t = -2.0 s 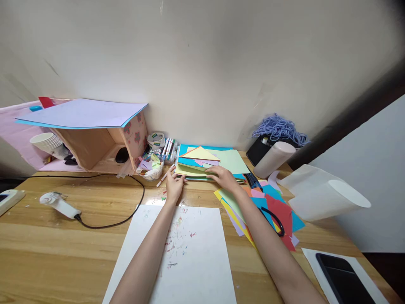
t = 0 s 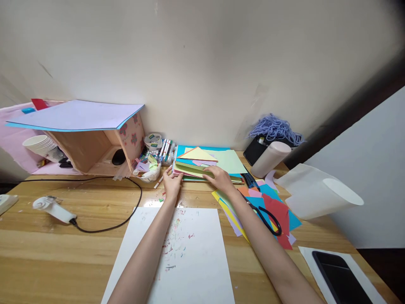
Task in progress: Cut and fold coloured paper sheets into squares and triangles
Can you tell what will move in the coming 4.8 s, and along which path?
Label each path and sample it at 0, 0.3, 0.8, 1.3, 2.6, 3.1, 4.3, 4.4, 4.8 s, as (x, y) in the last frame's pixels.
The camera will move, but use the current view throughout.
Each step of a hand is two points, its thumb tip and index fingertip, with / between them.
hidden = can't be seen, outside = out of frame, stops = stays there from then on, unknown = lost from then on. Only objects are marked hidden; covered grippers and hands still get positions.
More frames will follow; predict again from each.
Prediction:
pink paper sheet: hidden (184, 173) (190, 174) (194, 168) (183, 251) (184, 248) (191, 240) (192, 240) (196, 236)
left hand: (183, 172)/(173, 167) (187, 171)/(173, 168) (185, 172)/(174, 168) (198, 167)/(185, 166) (156, 222)/(161, 214) (160, 230)/(167, 221) (164, 231)/(167, 230) (165, 231)/(167, 235) (167, 234)/(167, 240)
right hand: (203, 176)/(203, 172) (202, 175)/(203, 171) (206, 174)/(204, 173) (208, 166)/(206, 164) (226, 222)/(215, 210) (222, 236)/(218, 240) (224, 225)/(225, 219) (225, 223)/(226, 216) (227, 220)/(225, 212)

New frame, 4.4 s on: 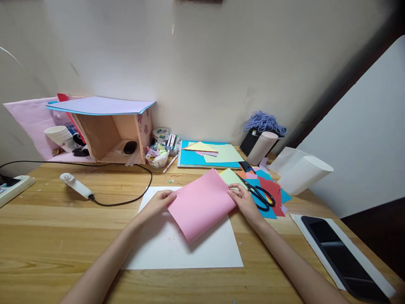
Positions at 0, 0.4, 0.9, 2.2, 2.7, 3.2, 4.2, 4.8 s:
pink paper sheet: (201, 204) (204, 202) (206, 193) (201, 212) (200, 212) (198, 211) (201, 223) (201, 223)
left hand: (179, 194)/(179, 201) (181, 197)/(180, 205) (185, 196)/(184, 203) (188, 198)/(191, 195) (187, 198)/(190, 194) (184, 195)/(188, 197) (191, 200)/(191, 206) (190, 200)/(189, 208)
right hand: (228, 190)/(228, 188) (230, 189)/(227, 186) (220, 196)/(215, 188) (212, 202)/(206, 199) (210, 204)/(206, 201) (213, 202)/(211, 207) (224, 192)/(226, 196) (224, 192)/(226, 195)

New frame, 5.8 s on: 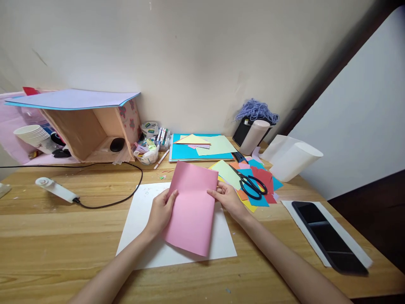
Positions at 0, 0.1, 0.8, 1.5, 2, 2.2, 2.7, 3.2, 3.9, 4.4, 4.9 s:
pink paper sheet: (192, 208) (193, 208) (194, 211) (189, 201) (192, 195) (190, 192) (190, 186) (189, 181) (188, 179) (192, 186) (192, 176)
left hand: (178, 193)/(178, 200) (178, 193)/(179, 200) (182, 195)/(179, 204) (176, 190)/(180, 193) (181, 196)/(184, 196) (179, 194)/(181, 195) (181, 195)/(184, 194) (179, 195)/(181, 194) (176, 191)/(177, 195) (175, 195)/(169, 202) (197, 208)/(195, 207)
right hand: (209, 189)/(205, 185) (212, 185)/(207, 185) (222, 176)/(219, 184) (205, 191)/(202, 197) (207, 192)/(202, 195) (205, 195)/(202, 201) (208, 192)/(204, 197) (205, 199)/(207, 205) (204, 208)/(204, 211) (203, 205)/(203, 204) (197, 199)/(198, 203)

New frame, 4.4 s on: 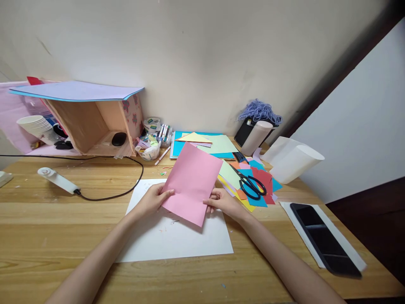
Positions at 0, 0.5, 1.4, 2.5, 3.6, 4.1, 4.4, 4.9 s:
pink paper sheet: (192, 182) (193, 173) (193, 174) (192, 178) (195, 167) (183, 176) (184, 195) (186, 191)
left hand: (175, 190)/(169, 198) (196, 205)/(194, 203) (193, 203)/(192, 207) (181, 202)/(176, 207) (164, 187)/(164, 188) (176, 188)/(178, 189) (174, 198)/(176, 188) (193, 217)/(190, 188)
right hand: (203, 201)/(202, 201) (197, 196)/(197, 199) (194, 202)/(192, 204) (217, 188)/(216, 187) (210, 188)/(213, 192) (199, 196)/(199, 194) (213, 191)/(209, 195) (204, 204)/(209, 209)

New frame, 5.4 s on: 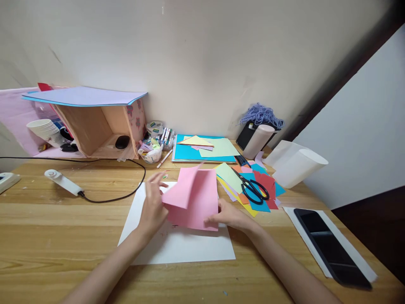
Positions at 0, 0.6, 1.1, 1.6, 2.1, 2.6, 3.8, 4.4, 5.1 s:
pink paper sheet: (195, 199) (192, 209) (192, 211) (191, 211) (191, 211) (193, 205) (194, 199) (219, 193) (238, 190)
left hand: (165, 198)/(166, 174) (183, 210)/(187, 192) (185, 187)/(188, 179) (185, 187)/(188, 177) (185, 187)/(189, 177) (188, 188)/(188, 172) (186, 189)/(187, 175) (192, 195)/(193, 180) (194, 196)/(193, 181)
right hand: (206, 221)/(201, 211) (231, 201)/(232, 205) (224, 186)/(230, 194) (224, 188)/(231, 195) (225, 196)/(231, 205) (222, 185)/(224, 190) (222, 189)/(221, 188) (227, 189)/(226, 188) (243, 206)/(244, 202)

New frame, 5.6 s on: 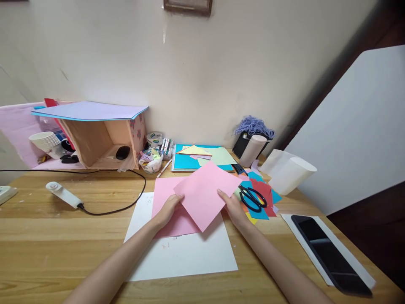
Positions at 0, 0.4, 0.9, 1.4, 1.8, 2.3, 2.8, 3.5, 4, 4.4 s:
pink paper sheet: (206, 193) (196, 202) (196, 204) (195, 205) (195, 207) (203, 223) (202, 221) (202, 216) stops
left hand: (184, 194)/(189, 201) (183, 191)/(192, 194) (185, 191)/(192, 197) (186, 193)/(190, 198) (186, 193)/(189, 200) (197, 203)/(199, 209) (197, 203)/(191, 211) (198, 204)/(197, 209) stops
right hand: (217, 191)/(214, 188) (213, 209)/(199, 195) (211, 216)/(193, 204) (205, 221)/(191, 207) (201, 226)/(194, 203) (208, 207)/(204, 203) stops

